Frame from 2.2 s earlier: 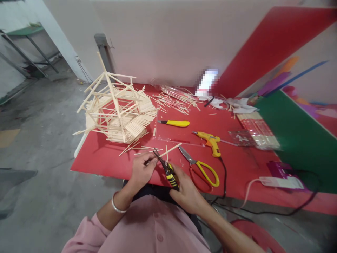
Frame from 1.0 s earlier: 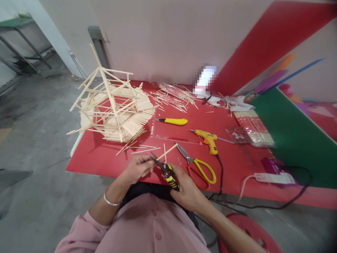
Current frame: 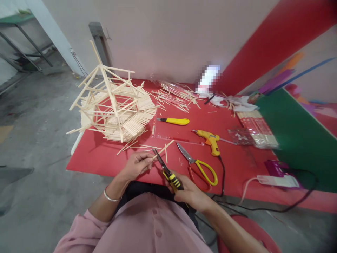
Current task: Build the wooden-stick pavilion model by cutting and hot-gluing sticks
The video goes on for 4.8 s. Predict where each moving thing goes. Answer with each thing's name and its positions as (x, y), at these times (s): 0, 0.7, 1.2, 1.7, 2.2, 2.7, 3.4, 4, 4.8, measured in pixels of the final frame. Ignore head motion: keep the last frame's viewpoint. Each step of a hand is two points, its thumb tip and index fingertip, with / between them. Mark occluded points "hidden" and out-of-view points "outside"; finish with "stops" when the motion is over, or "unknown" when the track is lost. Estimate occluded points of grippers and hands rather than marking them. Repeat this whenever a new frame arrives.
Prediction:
black and yellow cutting pliers: (168, 174) (168, 170) (154, 159) (158, 160) stops
scissors with yellow and red handles: (195, 164) (195, 164) (195, 164) (193, 167) (169, 174) (165, 172) (168, 172) (168, 173) (172, 174)
thin wooden stick: (156, 155) (147, 156) (141, 152) (148, 158) (145, 163) hidden hidden hidden hidden
left hand: (155, 157)/(156, 160) (151, 156)/(149, 156) (144, 150)/(144, 153) (155, 159)/(153, 158) (149, 161)/(152, 161) (147, 158)/(151, 159) (147, 158)/(153, 160) (150, 157)/(154, 161) (153, 159)/(155, 164)
right hand: (178, 196)/(164, 181) (179, 187)/(164, 178) (160, 169)/(163, 155) (199, 176)/(197, 161) (161, 184)/(163, 162) (160, 179)/(160, 159) (162, 180)/(163, 161) (163, 180)/(162, 163) (165, 181)/(164, 164)

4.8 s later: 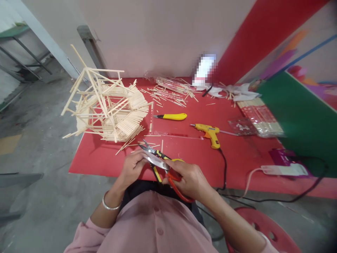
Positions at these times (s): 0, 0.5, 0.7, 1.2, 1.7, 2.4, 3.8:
scissors with yellow and red handles: (170, 171) (170, 172) (170, 172) (171, 171) (170, 173) (168, 171) (191, 159)
right hand: (164, 178)/(162, 161) (165, 181)/(163, 161) (164, 181)/(163, 163) (167, 181)/(165, 161) (165, 184)/(163, 164) (162, 181)/(161, 160) (181, 166)/(179, 155)

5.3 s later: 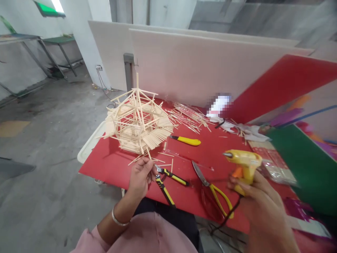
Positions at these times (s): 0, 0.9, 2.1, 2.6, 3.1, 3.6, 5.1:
yellow hot glue gun: hidden (164, 138) (165, 139) (165, 139) (168, 142) (171, 146) (178, 145)
thin wooden stick: (149, 154) (145, 146) stops
left hand: (153, 160)/(151, 165) (148, 149)/(150, 156) (148, 149)/(149, 156) (148, 149)/(149, 156) (148, 148)/(150, 156) (149, 147)/(150, 155) (148, 145)/(151, 153)

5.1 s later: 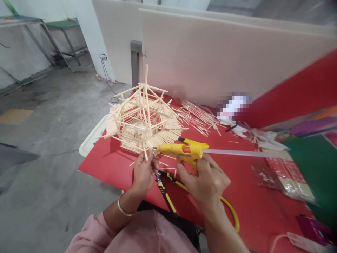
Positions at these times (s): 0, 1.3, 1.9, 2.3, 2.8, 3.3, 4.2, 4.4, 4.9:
yellow hot glue gun: (185, 153) (249, 191) (224, 170) stops
short wooden stick: (175, 173) (175, 173) (175, 173) (178, 168) (179, 165) (176, 164) (157, 171) (156, 168) (154, 161)
left hand: (152, 149)/(154, 157) (157, 172)/(154, 172) (158, 180)/(155, 185) (156, 177)/(154, 184) (155, 176)/(154, 185) (166, 180)/(165, 176) (160, 176)/(158, 174) (160, 171)/(158, 171) (154, 161)/(151, 166)
right hand: (180, 158)/(191, 152) (248, 208)/(244, 199) (227, 177)/(231, 173) (177, 171)/(177, 169) (179, 170)/(179, 167) (176, 167)/(172, 166) (162, 183)/(156, 183) (160, 183)/(156, 184) (157, 171)/(154, 177)

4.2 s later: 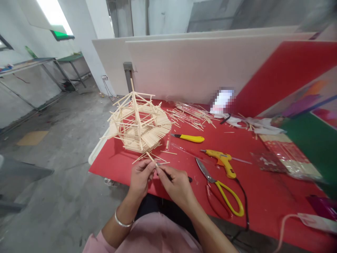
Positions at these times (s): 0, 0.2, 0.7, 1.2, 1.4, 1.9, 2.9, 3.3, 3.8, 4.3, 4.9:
short wooden stick: (152, 159) (151, 156) (149, 151) (154, 163) (165, 168) (178, 176) (160, 166) (156, 163) (153, 156) (151, 151) (149, 148)
left hand: (156, 162)/(155, 163) (154, 158)/(154, 161) (150, 151)/(149, 157) (155, 162)/(155, 164) (168, 169)/(166, 166) (176, 179)/(179, 176) (160, 163)/(158, 165) (157, 162)/(156, 166) (155, 157)/(154, 162) (151, 151)/(150, 156) (150, 148)/(149, 154)
right hand: (158, 169)/(154, 171) (156, 169)/(154, 172) (153, 159)/(152, 166) (169, 175)/(167, 182) (203, 186)/(201, 181) (223, 202)/(219, 183) (199, 184)/(198, 177) (164, 176)/(161, 173) (161, 168)/(158, 169) (155, 159)/(152, 161) (153, 156)/(151, 158)

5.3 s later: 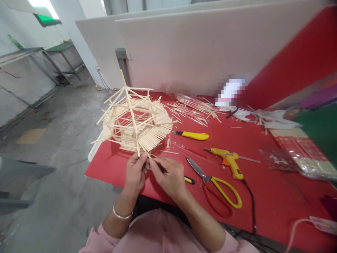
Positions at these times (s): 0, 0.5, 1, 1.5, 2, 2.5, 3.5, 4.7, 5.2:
short wooden stick: (147, 153) (147, 152) (147, 152) (148, 152) (147, 152) (147, 151) (151, 156) (162, 188) (170, 188)
left hand: (148, 153)/(147, 158) (149, 153)/(146, 158) (149, 153)/(147, 157) (149, 152)/(147, 156) (149, 152)/(147, 157) (150, 153)/(148, 157) (156, 164)/(158, 166) (170, 192)/(171, 192) (174, 193)/(173, 197)
right hand: (151, 161)/(149, 164) (153, 160)/(149, 164) (153, 160)/(150, 166) (153, 159)/(150, 165) (153, 158)/(150, 165) (153, 158)/(151, 165) (158, 164)/(157, 173) (173, 192)/(176, 200) (177, 192)/(181, 201)

